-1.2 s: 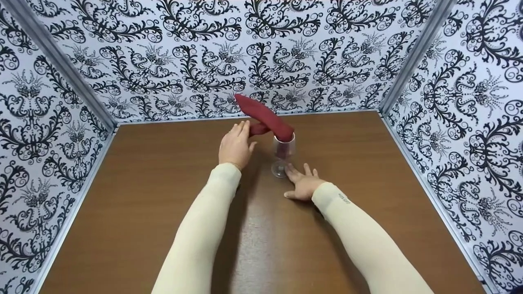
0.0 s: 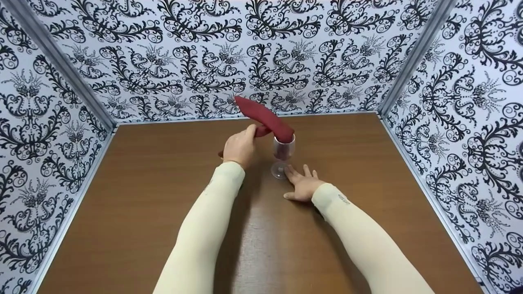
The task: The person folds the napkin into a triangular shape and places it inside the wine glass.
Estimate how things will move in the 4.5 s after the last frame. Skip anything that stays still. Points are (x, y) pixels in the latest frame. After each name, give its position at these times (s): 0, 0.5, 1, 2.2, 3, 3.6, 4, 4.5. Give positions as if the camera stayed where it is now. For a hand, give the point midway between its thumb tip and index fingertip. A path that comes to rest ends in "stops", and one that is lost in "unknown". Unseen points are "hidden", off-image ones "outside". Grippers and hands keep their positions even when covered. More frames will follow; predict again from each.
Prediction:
dark red cloth napkin: (280, 131) (281, 132) (261, 131) (264, 131) (281, 135) stops
right hand: (286, 184) (283, 188) (264, 131) (265, 123) (290, 123) (306, 128) (305, 128) (308, 132)

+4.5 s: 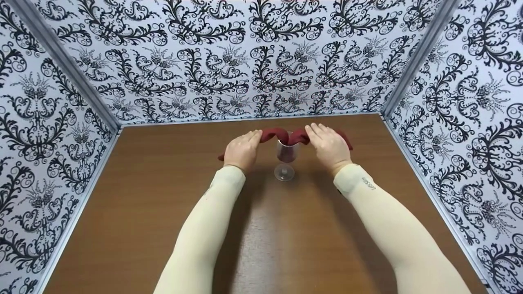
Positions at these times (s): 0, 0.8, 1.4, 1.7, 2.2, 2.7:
left hand: (260, 138) (260, 142) (262, 145) (264, 147) (266, 149) (267, 150)
right hand: (312, 133) (313, 140) (312, 143) stops

